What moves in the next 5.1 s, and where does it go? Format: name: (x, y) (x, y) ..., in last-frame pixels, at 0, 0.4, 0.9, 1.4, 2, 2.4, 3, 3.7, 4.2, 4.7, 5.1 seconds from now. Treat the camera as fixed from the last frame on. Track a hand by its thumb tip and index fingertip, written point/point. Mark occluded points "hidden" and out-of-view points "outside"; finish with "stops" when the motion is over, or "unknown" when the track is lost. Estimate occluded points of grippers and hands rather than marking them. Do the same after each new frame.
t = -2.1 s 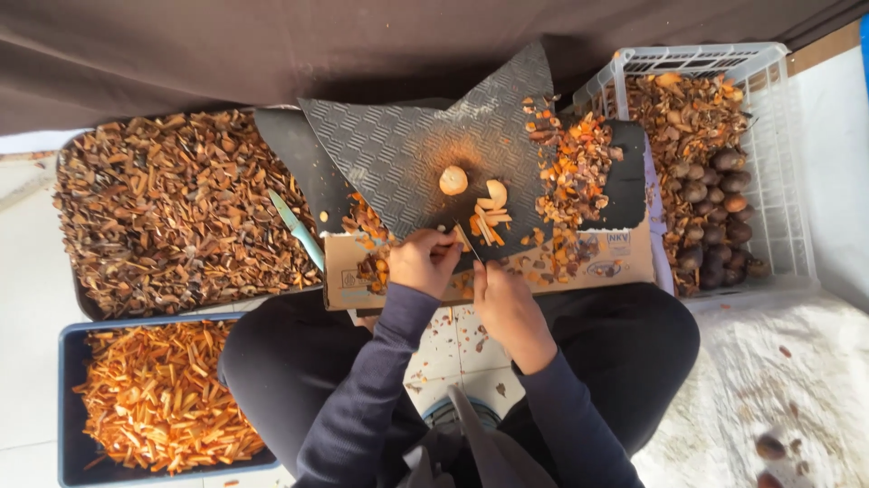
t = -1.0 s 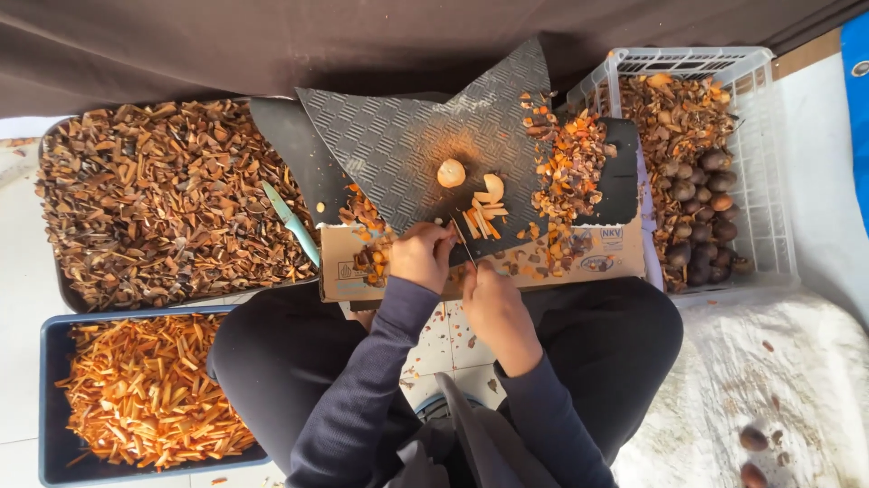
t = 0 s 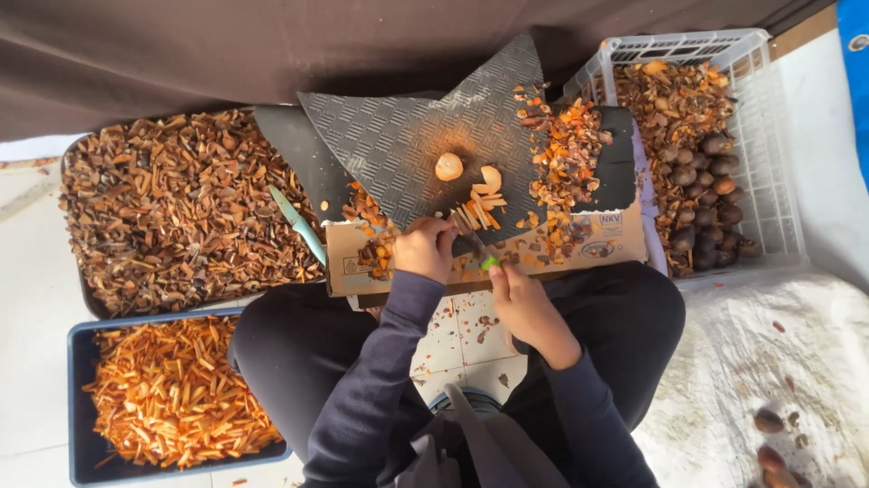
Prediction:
green-handled knife: (483, 253) (477, 258) (471, 254) (467, 254) (468, 244) (472, 254) (517, 252) (526, 222) (501, 244) (410, 316) (223, 448)
bunch of sliced seed strips: (478, 213) (478, 213) (478, 213) (478, 213) (478, 213) (478, 213) (482, 218) (487, 212) (477, 213) (370, 267) (132, 455)
left hand: (452, 228)/(452, 225) (449, 231)/(450, 226) (447, 230)/(449, 223) (449, 230)/(450, 225) (449, 231)/(452, 229) (448, 234)/(452, 230) (451, 232)/(450, 226) (492, 234)/(469, 187) (483, 225)/(481, 191) (383, 275)/(352, 247) (163, 475)/(71, 460)
right hand: (494, 269)/(495, 276) (486, 280)/(487, 286) (477, 277)/(482, 283) (473, 282)/(483, 279) (471, 264)/(474, 275) (473, 276)/(482, 281) (521, 281)/(525, 285) (540, 230)/(533, 239) (514, 261)/(504, 277) (423, 342)/(428, 358) (246, 471)/(273, 452)

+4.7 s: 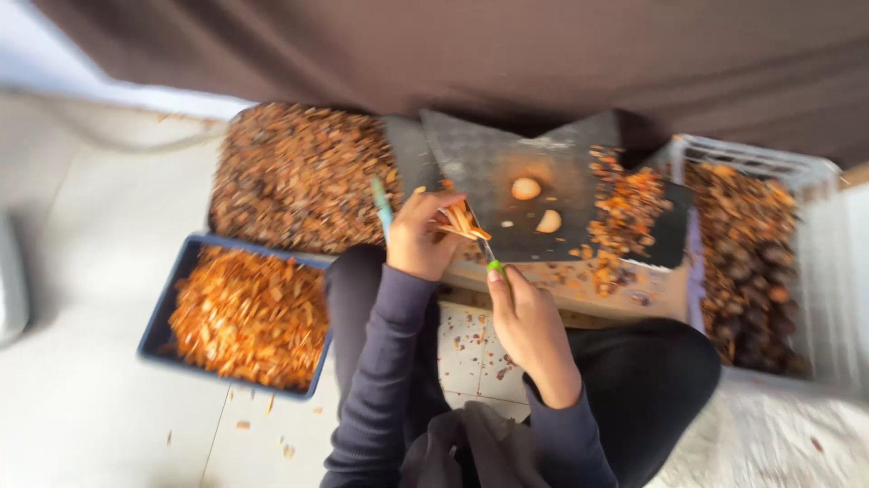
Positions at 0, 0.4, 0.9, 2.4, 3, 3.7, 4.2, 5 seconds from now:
green-handled knife: (489, 255) (314, 325) (396, 347) (575, 240) (566, 247) stops
bunch of sliced seed strips: (463, 221) (233, 326) hidden hidden hidden hidden hidden hidden
left hand: (473, 227)/(461, 194) (247, 351)/(194, 312) (315, 181)/(320, 169) (547, 234)/(545, 221) (549, 235)/(545, 223) (545, 230)/(540, 229) stops
right hand: (495, 273)/(491, 297) (325, 346)/(344, 346) (364, 443)/(391, 406) (586, 262)/(584, 274) (574, 265)/(572, 277) (556, 252)/(562, 265) (566, 257)/(567, 277) (564, 258)/(563, 268)

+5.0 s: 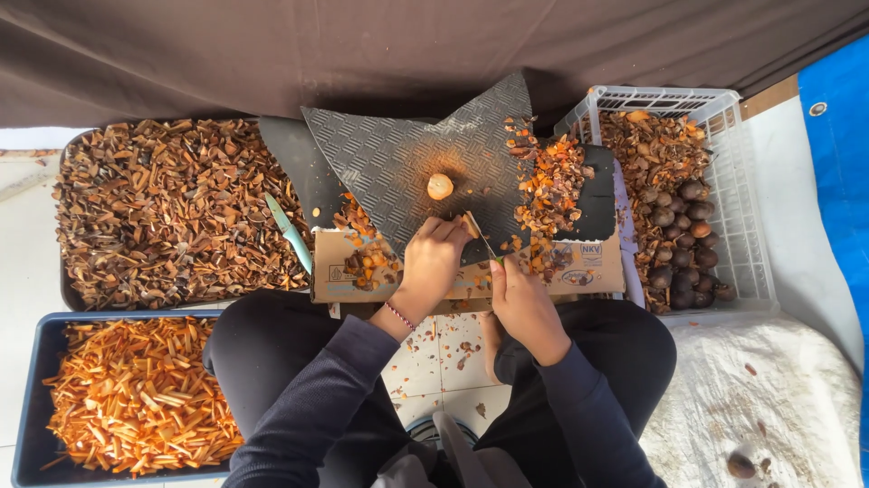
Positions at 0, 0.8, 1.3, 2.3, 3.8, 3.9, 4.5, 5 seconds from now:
green-handled knife: (490, 251) (478, 238) (487, 258) (486, 261) (476, 264) (472, 262) (467, 259) (451, 232)
round peeled orange seed: (440, 187) (440, 187) (440, 187) (440, 187) (432, 234) stops
left hand: (469, 234)/(462, 229) (467, 232)/(463, 235) (467, 236)/(462, 231) (465, 241)/(464, 228) (434, 246)/(424, 223) (439, 249)/(428, 226) (438, 234)/(432, 230) (439, 232)/(432, 229)
right hand: (495, 265)/(496, 272) (480, 253)/(488, 265) (489, 273)/(496, 272) (488, 272)/(495, 280) (486, 290)/(479, 292) (482, 290)/(478, 283) (480, 281)/(476, 277) (457, 245)/(463, 259)

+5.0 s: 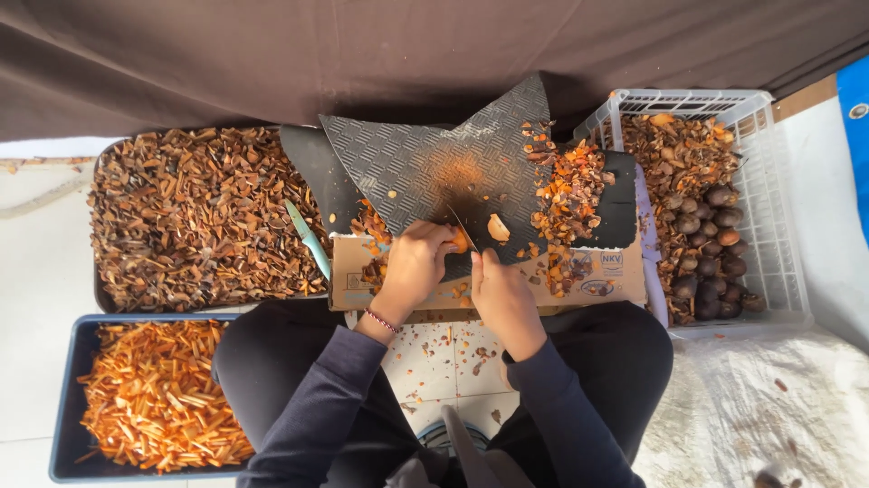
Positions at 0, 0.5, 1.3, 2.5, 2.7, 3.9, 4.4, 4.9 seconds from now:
green-handled knife: (471, 244) (474, 250) (483, 270) (497, 280) (488, 271) (481, 281) (474, 267) (473, 257)
right hand: (477, 258)/(483, 271) (475, 262)/(482, 279) (484, 279)/(491, 293) (502, 306)/(503, 305) (492, 291)/(492, 292) (484, 298)/(482, 302) (477, 284)/(482, 288) (472, 272)/(478, 281)

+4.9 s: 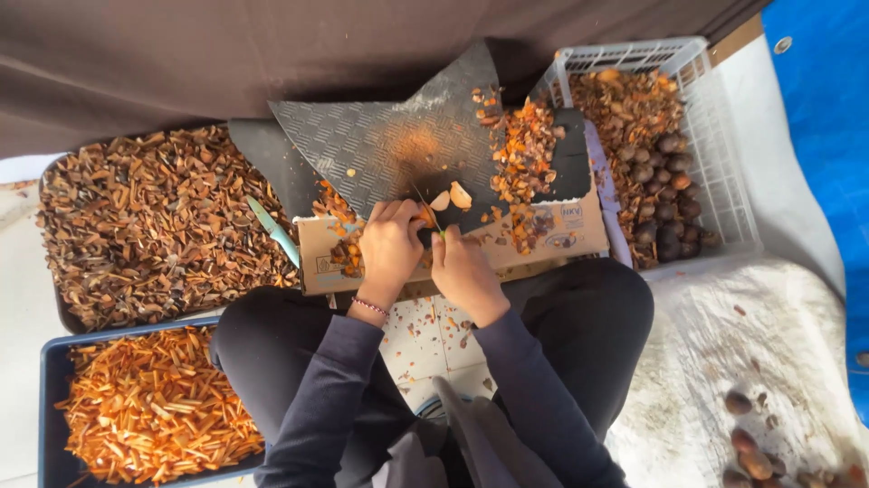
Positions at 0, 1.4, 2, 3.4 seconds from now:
green-handled knife: (436, 224) (443, 237) stops
left hand: (422, 221)/(416, 221) (417, 224)/(412, 213) (414, 224)/(413, 226) (429, 151)/(434, 128)
right hand: (436, 238)/(444, 247) (453, 257)/(451, 264) (446, 264)/(450, 271) (444, 252)/(451, 267)

